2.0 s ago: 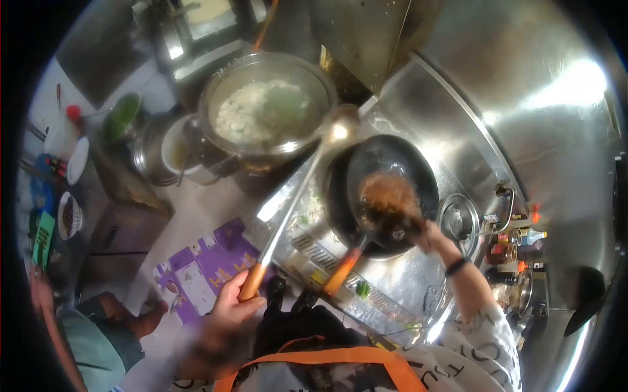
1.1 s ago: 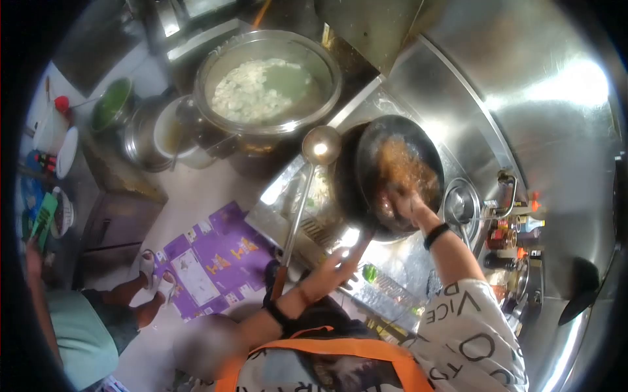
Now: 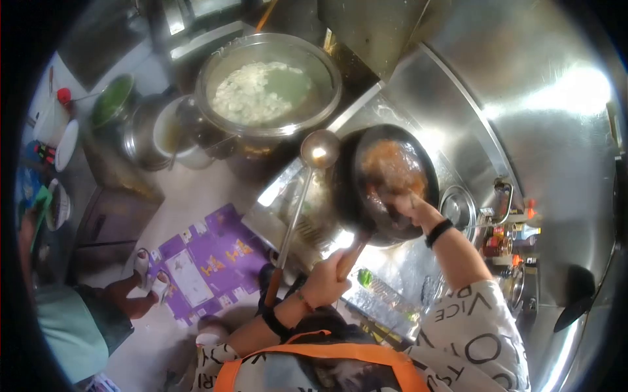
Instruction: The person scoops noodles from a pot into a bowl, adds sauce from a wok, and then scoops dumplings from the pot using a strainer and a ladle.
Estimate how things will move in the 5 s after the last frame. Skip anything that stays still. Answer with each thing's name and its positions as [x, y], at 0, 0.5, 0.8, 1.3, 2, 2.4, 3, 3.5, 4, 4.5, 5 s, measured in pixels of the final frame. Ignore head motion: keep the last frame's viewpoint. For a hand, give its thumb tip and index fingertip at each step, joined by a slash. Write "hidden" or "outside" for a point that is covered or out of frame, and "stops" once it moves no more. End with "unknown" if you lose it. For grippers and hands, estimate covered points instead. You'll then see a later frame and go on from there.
bamboo wok brush: [394, 182] [401, 182] [388, 180] [398, 221] [390, 221] [396, 226] [417, 224] [422, 186] [380, 203] [407, 213] [418, 210]
right hand: [392, 197]/[389, 194] [410, 203]/[414, 187] [387, 189]/[392, 175] [405, 232]/[403, 215] [408, 234]/[406, 224] [413, 247]/[411, 232] [430, 245]/[426, 228] [439, 203]/[441, 190] [390, 218]/[391, 198] [408, 226]/[406, 210] [430, 234]/[421, 225]

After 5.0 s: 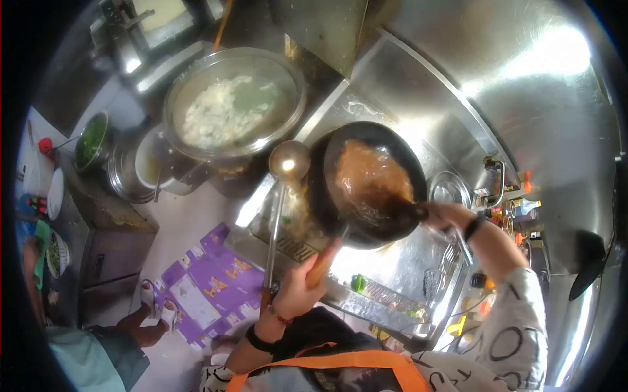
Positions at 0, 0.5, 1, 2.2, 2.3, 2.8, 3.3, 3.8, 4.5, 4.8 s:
black wok with wooden handle: [374, 182] [374, 181] [373, 181] [389, 176] [395, 180] [426, 192] [379, 173] [387, 162] stops
bamboo wok brush: [401, 208] [361, 193] [391, 138] [414, 253] [409, 271] [417, 281] [394, 319] hidden hidden hidden
left hand: [324, 284]/[320, 253] [321, 281]/[318, 252] [323, 279]/[325, 254] [376, 313]/[377, 294] [379, 314]/[379, 296] [385, 316]/[390, 297] [357, 277]/[357, 273] [130, 277]/[138, 278] [73, 278]/[76, 274] [72, 278]/[70, 274]
right hand: [417, 232]/[407, 222] [372, 200]/[372, 197] [432, 159]/[421, 143] [415, 279]/[409, 257] [417, 292]/[413, 270] [413, 308]/[431, 290] [332, 356]/[332, 335] [172, 344]/[177, 327] [77, 224]/[83, 212] [62, 210]/[63, 197]

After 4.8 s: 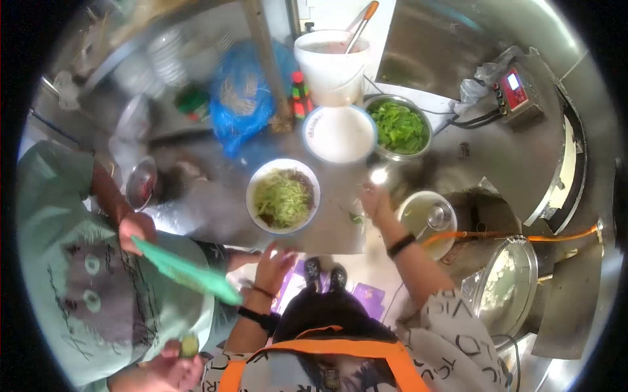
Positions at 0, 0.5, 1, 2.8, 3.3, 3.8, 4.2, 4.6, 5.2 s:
white bowl of noodles with sauce and cucumber: [283, 196] [273, 199] [189, 206] [167, 215] [167, 215] [167, 215] [167, 215] hidden hidden
white blue-rimmed plate with lettering: [339, 134] [336, 140] [284, 189] [283, 190] [283, 190] [266, 190] [236, 195] stops
large white blue-rimmed plate: hidden hidden hidden hidden hidden [168, 372] [282, 249] [303, 195] [301, 185]
left hand: [288, 254]/[287, 244] [271, 235]/[275, 224] [193, 237]/[197, 225] unknown
right hand: [359, 192]/[368, 177] [354, 166]/[359, 157] [315, 220]/[319, 206] [284, 308]/[283, 302] unknown

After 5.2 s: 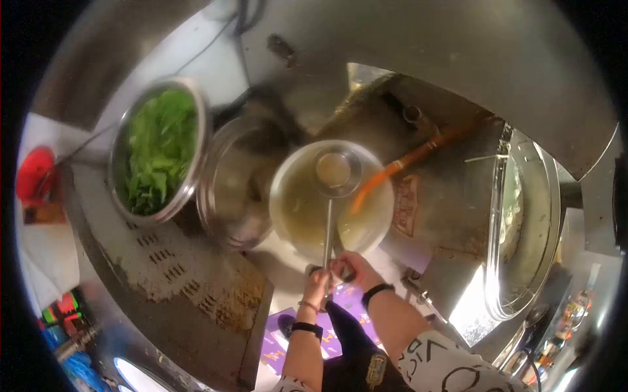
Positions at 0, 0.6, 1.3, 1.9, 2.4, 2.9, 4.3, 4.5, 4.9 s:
all-steel ladle: [330, 220] [289, 257] [328, 379] [536, 291] [547, 252] [537, 249] [538, 263] [543, 255] [570, 235]
long-handled mesh strainer: [336, 235] [423, 291] [575, 319] [571, 295] [572, 309] [578, 316] [588, 301] [586, 289] [579, 313]
left hand: [326, 273]/[327, 271] [296, 317]/[284, 312] outside outside [524, 369]/[523, 353] [521, 349]/[521, 334] [542, 316]/[538, 317] [548, 313]/[542, 313] [578, 335]/[574, 321]
right hand: [342, 254]/[342, 258] [382, 381]/[392, 362] outside/[514, 388] [531, 359]/[527, 360] [529, 364]/[523, 366] [534, 377]/[529, 378] [527, 391]/[526, 382] [521, 387]/[524, 376] [535, 382]/[530, 382]

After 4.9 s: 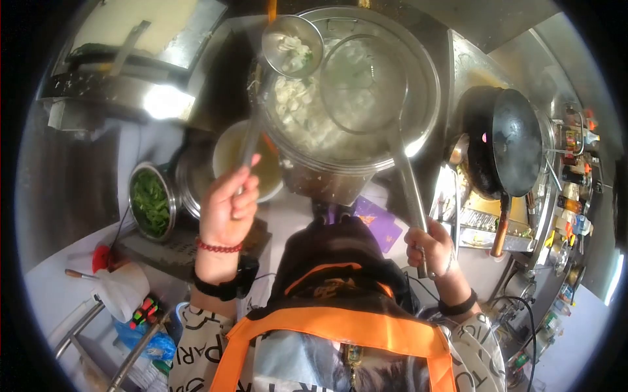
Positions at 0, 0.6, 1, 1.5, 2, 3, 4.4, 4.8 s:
all-steel ladle: [263, 100] [243, 104] [251, 107] [285, 111] [331, 138] [295, 116] [259, 120] [257, 119]
long-handled mesh strainer: [389, 127] [355, 121] [348, 123] [410, 113] [411, 113] [401, 135] [394, 122] [391, 117]
left hand: [242, 169]/[257, 158] [219, 190]/[237, 173] [228, 191]/[243, 173] [287, 168]/[287, 166] [332, 164]/[333, 168] [306, 163]/[302, 167] [248, 182]/[264, 171] [241, 189]/[259, 175]
right hand: [415, 230]/[413, 230] [404, 214]/[402, 211] [398, 195]/[389, 193] [431, 215]/[425, 208] [409, 216]/[410, 217] [400, 241]/[395, 233] [427, 226]/[426, 221] [415, 206]/[414, 202]

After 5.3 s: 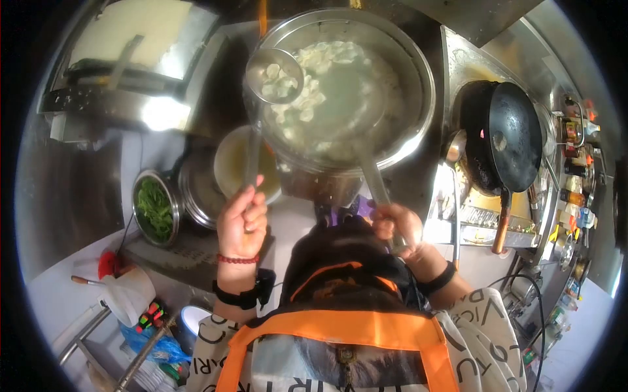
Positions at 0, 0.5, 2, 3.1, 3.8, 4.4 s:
all-steel ladle: [256, 127] [294, 143] [224, 100] [311, 136] [305, 140] [276, 133]
long-handled mesh strainer: [363, 139] [405, 122] [348, 102] [406, 112] [405, 110] [387, 113]
left hand: [248, 188]/[260, 178] [296, 185]/[296, 185] [208, 197]/[228, 176] [313, 173]/[315, 174] [308, 176]/[311, 177] [260, 195]/[278, 186]
right hand: [383, 208]/[376, 207] [411, 230]/[410, 230] [358, 147]/[360, 151] [416, 222]/[411, 213] [415, 222]/[410, 211] [397, 209]/[394, 205]

